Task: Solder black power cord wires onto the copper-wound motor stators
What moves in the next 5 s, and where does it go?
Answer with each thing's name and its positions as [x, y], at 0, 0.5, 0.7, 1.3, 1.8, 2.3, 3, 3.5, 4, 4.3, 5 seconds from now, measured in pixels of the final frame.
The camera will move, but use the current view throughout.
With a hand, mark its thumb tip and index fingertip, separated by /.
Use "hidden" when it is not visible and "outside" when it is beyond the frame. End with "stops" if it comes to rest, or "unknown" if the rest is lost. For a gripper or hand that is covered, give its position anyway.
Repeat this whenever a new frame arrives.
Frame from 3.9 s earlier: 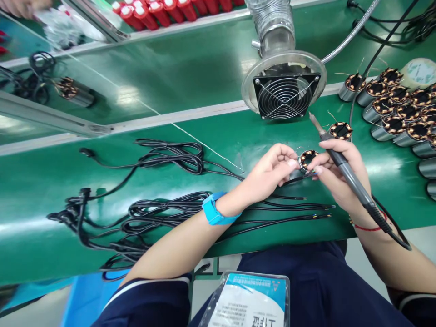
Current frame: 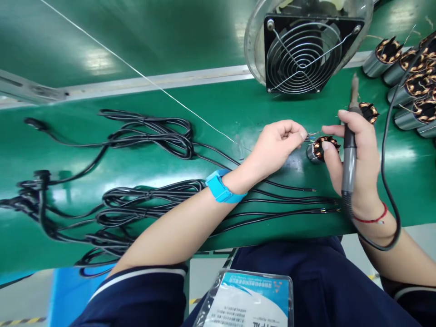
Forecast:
soldering iron: [350, 150] [349, 150] [351, 154] [367, 208] [359, 207] [356, 205] [343, 167] [347, 162] [348, 168] [338, 156] [365, 211]
thin silver solder wire: [157, 86] [184, 79] [207, 77] [169, 106] [178, 103] [177, 104] [173, 96] [190, 89] [190, 89] [179, 92] [183, 104]
left hand: [255, 132]/[255, 139] [258, 136]/[256, 141] [255, 139]/[256, 146] [246, 142]/[248, 148] [252, 140]/[248, 148] [252, 140]/[248, 147] [249, 140]/[249, 147] [260, 142]/[263, 151] [249, 143]/[255, 150] [245, 143]/[251, 148] [247, 145]/[251, 152]
right hand: [274, 146]/[285, 113] [268, 144]/[281, 115] [266, 144]/[280, 114] [293, 190]/[298, 172] [286, 190]/[291, 174] [287, 188]/[293, 171] [273, 153]/[278, 123] [269, 151]/[282, 121] [271, 156]/[279, 126] [268, 146]/[273, 118] [293, 194]/[299, 175]

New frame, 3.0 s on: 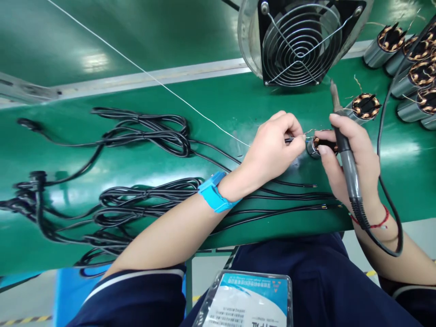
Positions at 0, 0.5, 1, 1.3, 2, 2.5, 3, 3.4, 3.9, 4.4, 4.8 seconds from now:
soldering iron: [347, 159] [351, 153] [352, 159] [341, 147] [370, 204] [366, 204] [365, 186] [351, 167] [346, 150] [348, 147] [352, 152]
copper-wound motor stator: [320, 146] [324, 144] [324, 145] [320, 147] [322, 146] [322, 146] [322, 146] [323, 147] [325, 149] [327, 150] [329, 152]
thin silver solder wire: [167, 89] [184, 81] [185, 81] [173, 84] [177, 97] [177, 97] [175, 94] [174, 91] [145, 77] stops
left hand: [248, 134]/[248, 142] [260, 135]/[262, 145] [248, 138]/[255, 145] [244, 138]/[250, 143] [246, 140]/[251, 147] [246, 139]/[252, 147] [247, 140]/[252, 147] [248, 140]/[252, 147] [251, 138]/[246, 142] [264, 145]/[255, 147] [264, 140]/[257, 148]
right hand: [273, 146]/[278, 114] [268, 145]/[282, 111] [271, 150]/[279, 117] [268, 140]/[272, 110] [295, 189]/[300, 168] [291, 190]/[298, 169] [289, 170]/[312, 138] [277, 155]/[274, 129] [266, 151]/[270, 118] [266, 148]/[270, 118] [269, 146]/[275, 119]

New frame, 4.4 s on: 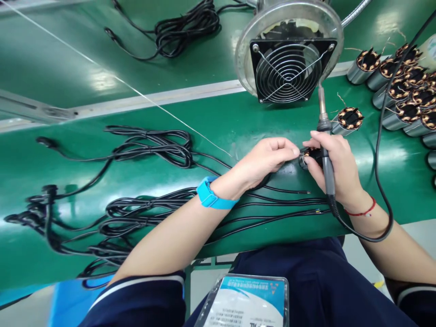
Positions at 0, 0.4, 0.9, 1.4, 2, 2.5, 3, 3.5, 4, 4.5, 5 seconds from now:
soldering iron: [327, 154] [331, 159] [357, 146] [357, 147] [327, 160] [326, 163] [329, 163] [334, 161] [363, 173] [349, 167] [348, 166]
copper-wound motor stator: [310, 158] [311, 159] [298, 142] [224, 103] stops
copper-wound motor stator: [347, 121] [347, 121] [347, 121] [339, 130] [308, 155] [305, 159] [311, 156] [314, 155] [318, 156] [311, 155] [313, 154]
black power cord: [155, 142] [154, 140] [162, 136] [154, 139] stops
left hand: [255, 154]/[248, 156] [255, 149]/[250, 157] [215, 123]/[219, 130] [229, 129]/[230, 138] [240, 141]/[238, 152] [248, 168]/[238, 166] [252, 165]/[243, 167] [249, 190]/[250, 186] [247, 167]/[244, 171] [246, 153]/[241, 148] [253, 161]/[250, 168]
right hand: [258, 156]/[258, 131] [261, 154]/[262, 132] [280, 144]/[286, 119] [282, 143]/[283, 124] [255, 169]/[259, 142] [251, 173]/[257, 146] [253, 167]/[262, 143] [261, 165]/[269, 136] [272, 167]/[286, 139] [258, 160]/[271, 127] [261, 161]/[276, 132]

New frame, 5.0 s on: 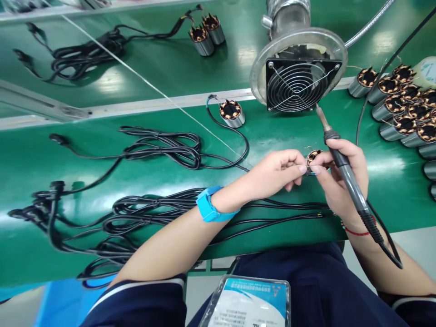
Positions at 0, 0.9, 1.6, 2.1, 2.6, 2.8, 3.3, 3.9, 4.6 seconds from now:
soldering iron: [346, 173] [346, 191] [333, 188] [334, 189] [334, 187] [339, 177] [332, 166] [343, 201] [338, 209]
copper-wound motor stator: [314, 161] [302, 160] [302, 160] [302, 160] [302, 160] [302, 160] [310, 164] [306, 163] [306, 163]
thin silver solder wire: [170, 102] [170, 102] [170, 102] [170, 102] [170, 102] [170, 102] [191, 98] [192, 109] [191, 115]
left hand: [258, 166]/[255, 173] [245, 148]/[247, 155] [244, 146]/[245, 153] [246, 145]/[246, 152] [246, 146]/[246, 152] [246, 147]/[249, 150] [254, 151]/[252, 157] [242, 155]/[245, 163] [243, 154]/[244, 162]
right hand: [265, 166]/[280, 140] [288, 185]/[294, 170] [283, 185]/[285, 172] [282, 183]/[287, 169] [277, 181]/[289, 160] [277, 166]/[285, 139] [260, 157]/[271, 128] [283, 191]/[289, 173] [280, 198]/[282, 185]

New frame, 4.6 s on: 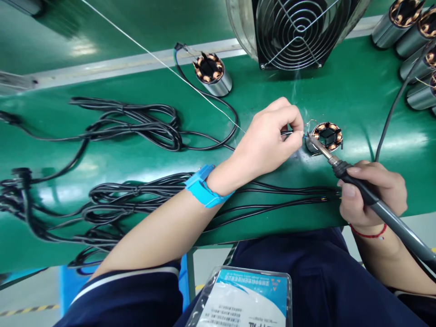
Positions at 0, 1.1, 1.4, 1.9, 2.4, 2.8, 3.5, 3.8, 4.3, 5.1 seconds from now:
soldering iron: [373, 200] [355, 161] [369, 158] [356, 155] [383, 195] [381, 210] [378, 200] [381, 181] [371, 154] [357, 159]
copper-wound motor stator: [324, 139] [330, 141] [334, 139] [329, 141] [329, 143] [329, 143] [329, 143] [329, 143] [335, 141] [333, 152]
black power cord: [148, 133] [147, 134] [146, 135] [147, 137] [153, 137] [157, 138] [156, 138] [157, 137] [150, 136] [158, 133]
thin silver solder wire: [170, 71] [156, 65] [181, 48] [168, 65] [169, 69] [167, 70] [166, 70] [166, 71] [148, 52] [148, 52]
left hand: [244, 131]/[246, 140] [252, 132]/[255, 140] [258, 138]/[265, 144] [243, 134]/[248, 140] [247, 134]/[251, 142] [246, 134]/[251, 140] [247, 135]/[252, 140] [248, 134]/[252, 141] [249, 137]/[252, 133] [260, 143]/[255, 155]
right hand: [290, 184]/[295, 168] [269, 144]/[276, 110] [270, 140]/[285, 107] [272, 140]/[277, 109] [295, 176]/[310, 155] [295, 189]/[304, 179] [295, 179]/[311, 160] [295, 160]/[316, 123] [276, 145]/[281, 105] [270, 145]/[272, 119]

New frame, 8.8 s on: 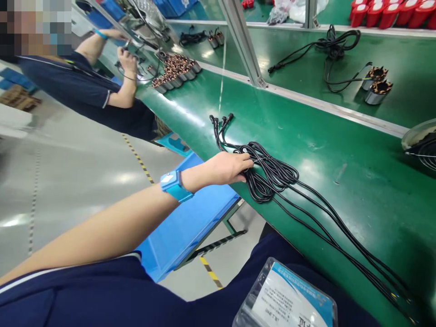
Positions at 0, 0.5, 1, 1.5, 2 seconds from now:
bunch of black power cords: [270, 168] [268, 168] [266, 159] [258, 160] [270, 162]
left hand: [197, 174]/[201, 167] [215, 142]/[222, 139] [300, 210]/[289, 209] [311, 216]/[300, 213] [337, 212]/[330, 210]

